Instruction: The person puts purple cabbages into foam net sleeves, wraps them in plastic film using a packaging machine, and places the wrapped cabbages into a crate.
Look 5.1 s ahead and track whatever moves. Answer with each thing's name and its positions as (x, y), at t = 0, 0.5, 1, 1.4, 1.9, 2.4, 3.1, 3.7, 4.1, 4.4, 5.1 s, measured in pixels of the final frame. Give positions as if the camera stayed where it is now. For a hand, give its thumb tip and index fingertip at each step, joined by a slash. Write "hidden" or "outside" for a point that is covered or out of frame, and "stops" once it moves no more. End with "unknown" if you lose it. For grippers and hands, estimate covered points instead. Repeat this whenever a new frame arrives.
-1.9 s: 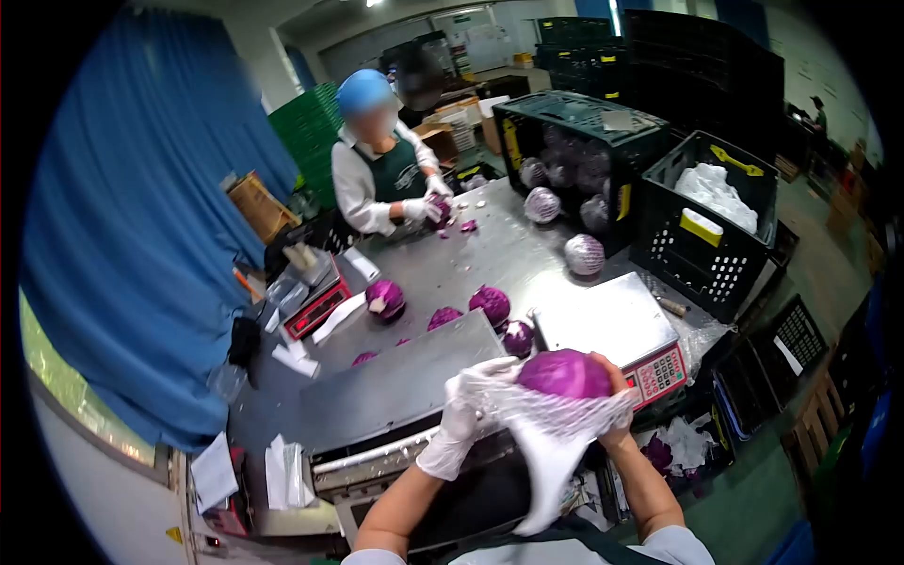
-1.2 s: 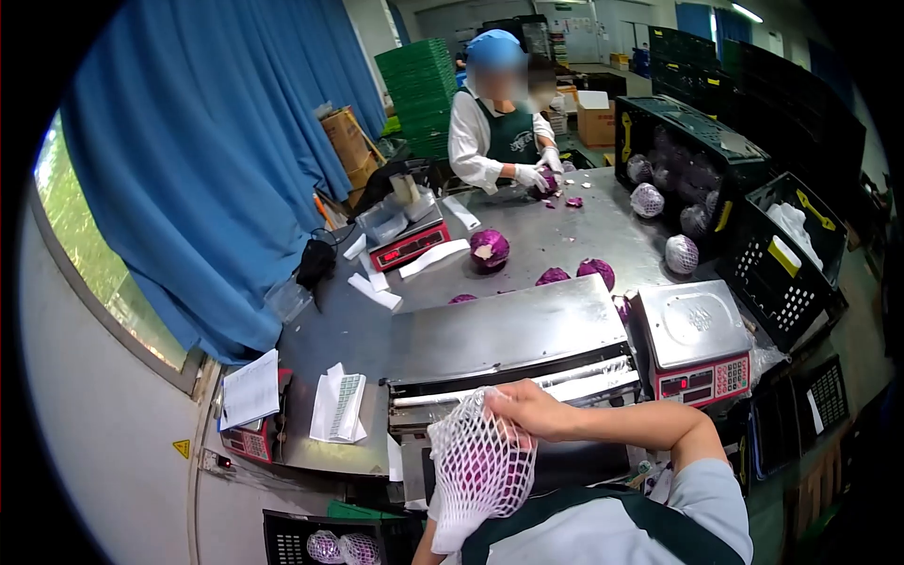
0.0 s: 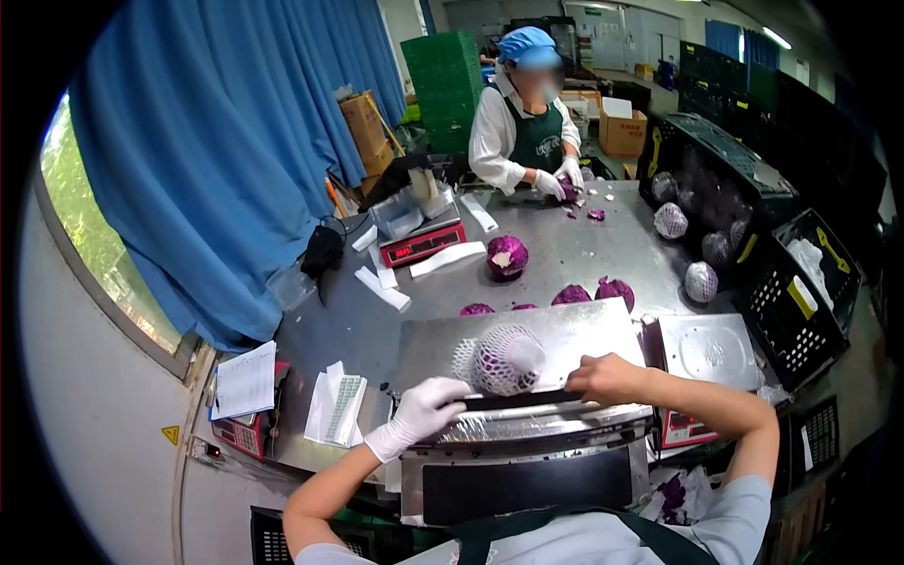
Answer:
purple cabbage: (507, 359) (507, 359) (509, 355) (529, 426) (529, 502) (544, 497) outside outside outside outside outside
white foam net sleeve: (501, 360) (501, 360) (509, 355) (529, 426) (529, 502) (540, 498) outside outside outside outside outside
clear plastic film sheet: (511, 415) (536, 463) (509, 370) (528, 429) (537, 483) (540, 491) (540, 555) outside outside outside outside
left hand: (458, 405)/(462, 384) (433, 465)/(434, 468) (491, 396)/(486, 334) (507, 455)/(502, 428) (497, 498)/(500, 509) (474, 479)/(473, 477) (542, 523)/(559, 533) (468, 531)/(483, 526) outside/(395, 547) outside outside
right hand: (582, 396)/(569, 383) (621, 460)/(610, 459) (534, 394)/(531, 321) (547, 447)/(554, 408) (570, 523)/(579, 516) (603, 462)/(613, 476) (550, 483)/(570, 491) (542, 508)/(531, 534) (404, 524)/(401, 526) (415, 556)/(411, 550) (492, 516)/(491, 514)

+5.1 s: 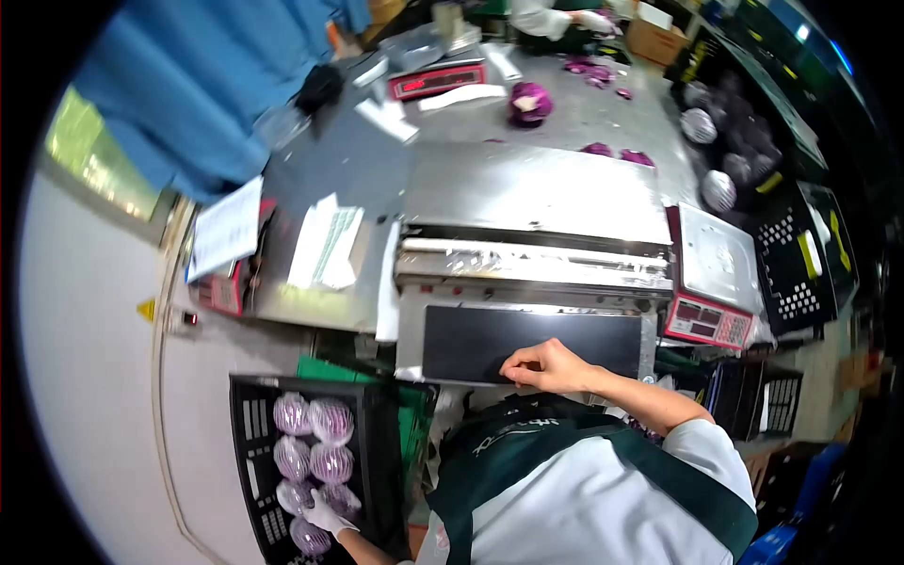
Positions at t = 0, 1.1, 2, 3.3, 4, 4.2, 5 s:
purple cabbage: (636, 158) (641, 164) (738, 255) (736, 263) (736, 263) (736, 263) (653, 314)
white foam net sleeve: hidden hidden hidden (601, 245) (697, 319) (753, 273) (632, 311)
left hand: (311, 487)/(304, 496) (512, 342)/(507, 327) (450, 280)/(452, 263) (610, 209)/(613, 186) (713, 257)/(708, 252) (745, 248)/(738, 238) (602, 262)/(625, 269)
right hand: (511, 369)/(507, 369) (650, 152)/(642, 157) (738, 261)/(757, 260) (636, 227)/(649, 211) (701, 319)/(695, 296) (770, 283)/(776, 277) (694, 282)/(688, 262)

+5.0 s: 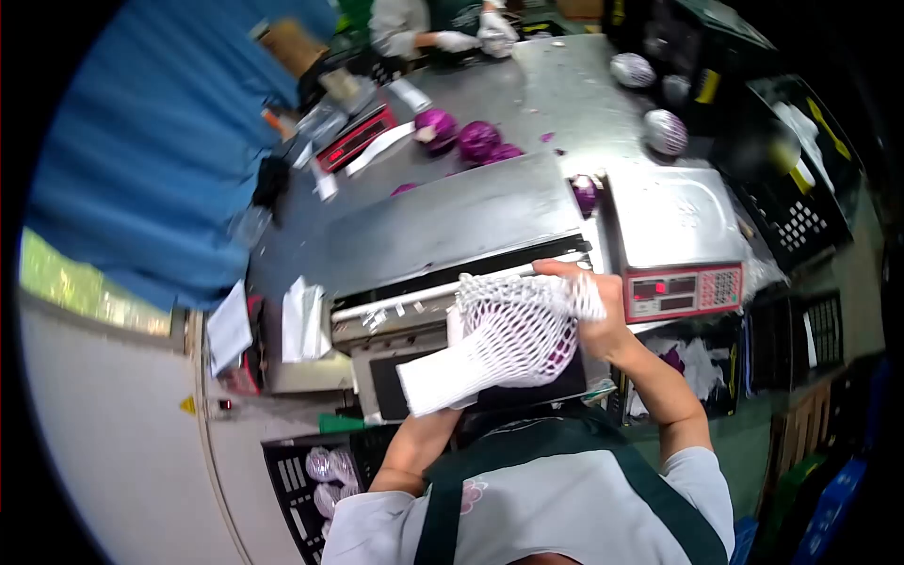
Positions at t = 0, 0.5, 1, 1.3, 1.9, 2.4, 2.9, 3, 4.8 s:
purple cabbage: (530, 336) (392, 262) (416, 212) (416, 212) (416, 212) (411, 252) (448, 399) (446, 401) (324, 555)
white foam net sleeve: (506, 339) (394, 256) (410, 218) (410, 218) (410, 218) (411, 252) (448, 399) (447, 400) (324, 555)
clear plastic film sheet: hidden hidden hidden (447, 302) (406, 210) (414, 260) (456, 377) (451, 380) (327, 554)
left hand: (471, 294)/(513, 287) (356, 241)/(375, 228) (346, 232)/(352, 223) (404, 309)/(411, 298) (351, 233)/(347, 198) (399, 285)/(397, 254) (407, 381)/(437, 409) (401, 396)/(426, 412) (325, 550)/(319, 547)
right hand: (558, 293)/(547, 269) (416, 259)/(421, 210) (459, 198)/(476, 199) (506, 289)/(493, 285) (466, 166)/(463, 133) (436, 272)/(455, 221) (499, 414)/(508, 402) (507, 409)/(519, 410) (356, 468)/(355, 460)

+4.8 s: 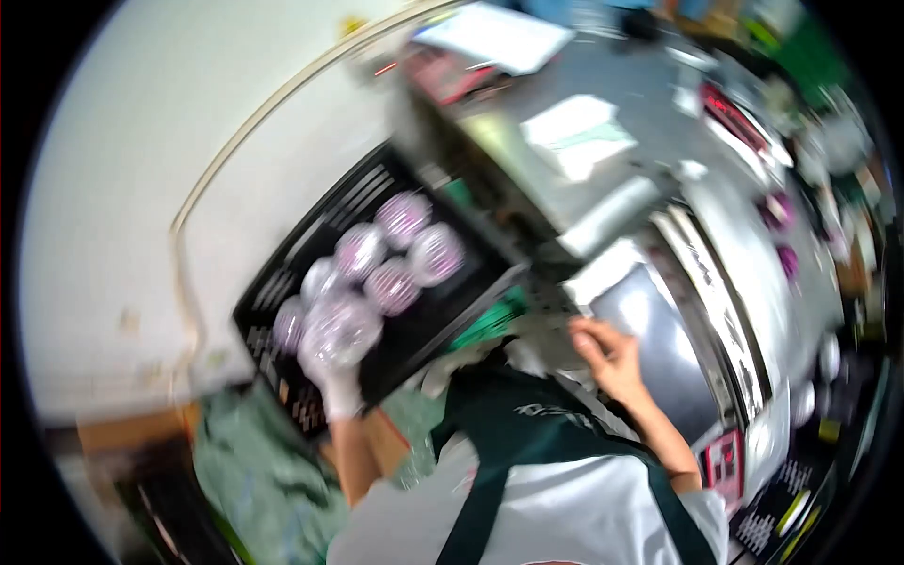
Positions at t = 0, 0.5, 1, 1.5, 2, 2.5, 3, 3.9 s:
purple cabbage: (787, 260) (787, 260) (787, 260) (791, 270) (822, 315) (778, 446) (795, 462) (792, 468)
white foam net sleeve: (696, 95) (696, 95) (696, 95) (696, 95) (687, 104) (747, 127) (771, 390) (732, 476)
left hand: (347, 325)/(339, 310) (338, 305)/(335, 305) (535, 112)/(524, 99) (694, 117)/(693, 102) (674, 114)/(672, 113) (723, 149)/(723, 138) (772, 373)/(769, 365) (752, 455)/(750, 451)
right hand: (577, 339)/(575, 326) (692, 383)/(691, 370) (809, 288)/(817, 280) (800, 260)/(793, 263) (840, 327)/(834, 314) (790, 436)/(792, 447) (798, 462)/(802, 458) (776, 474)/(773, 475)

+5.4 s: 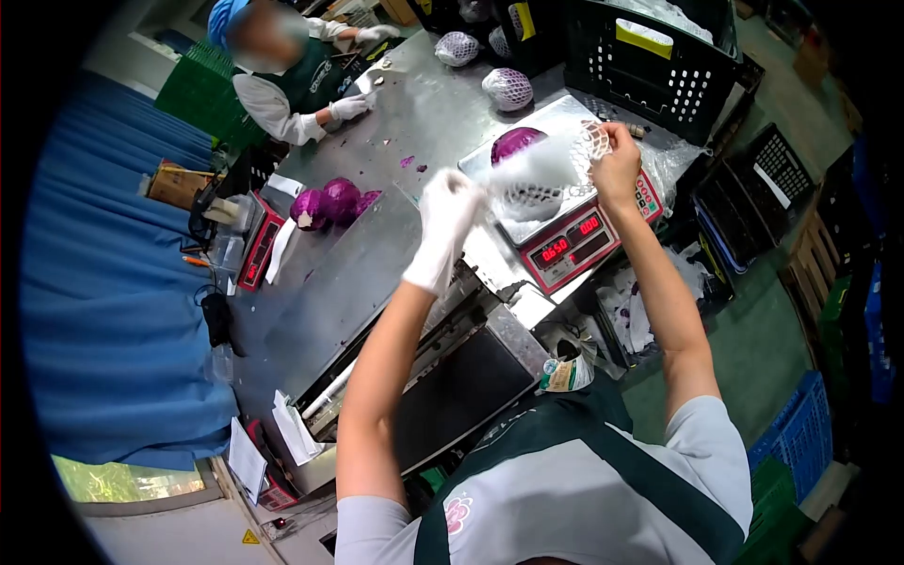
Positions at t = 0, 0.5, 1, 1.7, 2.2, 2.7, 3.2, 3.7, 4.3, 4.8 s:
purple cabbage: (523, 161) (529, 180) (347, 429) (242, 385) (260, 376) (260, 376) (304, 334) (408, 436) (421, 430) (441, 455)
white foam net sleeve: (537, 169) (546, 181) (337, 452) (241, 383) (263, 371) (263, 371) (305, 329) (411, 435) (422, 429) (444, 452)
clear plastic film sheet: hidden hidden hidden hidden hidden (335, 421) (316, 345) (391, 417) (414, 427) (436, 452)
left hand: (483, 191)/(472, 190) (481, 181)/(484, 182) (334, 410)/(354, 380) (254, 398)/(247, 377) (301, 400)/(296, 388) (308, 459)/(312, 462) (326, 368)/(285, 330) (371, 419)/(398, 453) (363, 445)/(364, 441) (389, 426)/(398, 407)
right hand: (590, 133)/(591, 130) (574, 171)/(557, 169) (335, 378)/(338, 367) (282, 384)/(266, 331) (363, 325)/(352, 313) (414, 399)/(401, 407) (339, 357)/(306, 301) (401, 419)/(444, 423) (445, 374)/(469, 383) (428, 416)/(438, 410)

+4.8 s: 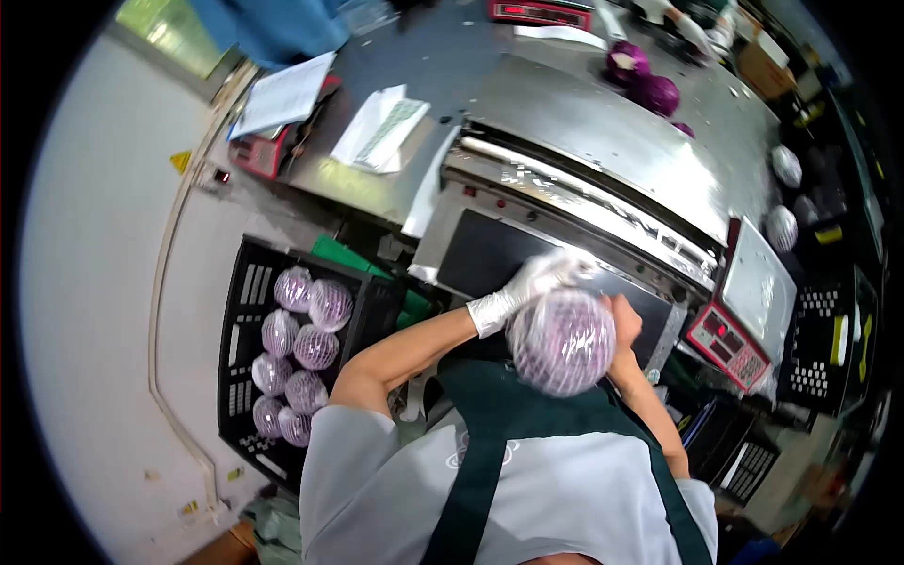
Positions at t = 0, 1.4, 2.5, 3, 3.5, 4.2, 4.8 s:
purple cabbage: (561, 340) (345, 313) hidden hidden hidden hidden hidden
white foam net sleeve: (561, 340) (346, 313) hidden hidden hidden hidden hidden
clear plastic film sheet: (561, 333) (344, 313) hidden hidden hidden hidden hidden
purple cabbage: (654, 96) (654, 96) (654, 96) (654, 96) (667, 98) (670, 124) (694, 144)
white foam net sleeve: (429, 184) (429, 184) (431, 115) (644, 299) (713, 330) (708, 375) (735, 236)
left hand: (576, 272)/(588, 267) (337, 324)/(319, 316) (424, 128)/(426, 112) (667, 85)/(646, 81) (687, 104)/(654, 74) (680, 135)/(670, 92) (648, 210)/(656, 210)
right hand: (596, 304)/(608, 311) (432, 296)/(431, 297) (575, 229)/(594, 197) (727, 252)/(735, 244) (764, 304)/(767, 299) (748, 280)/(742, 274) (723, 220)/(714, 216)

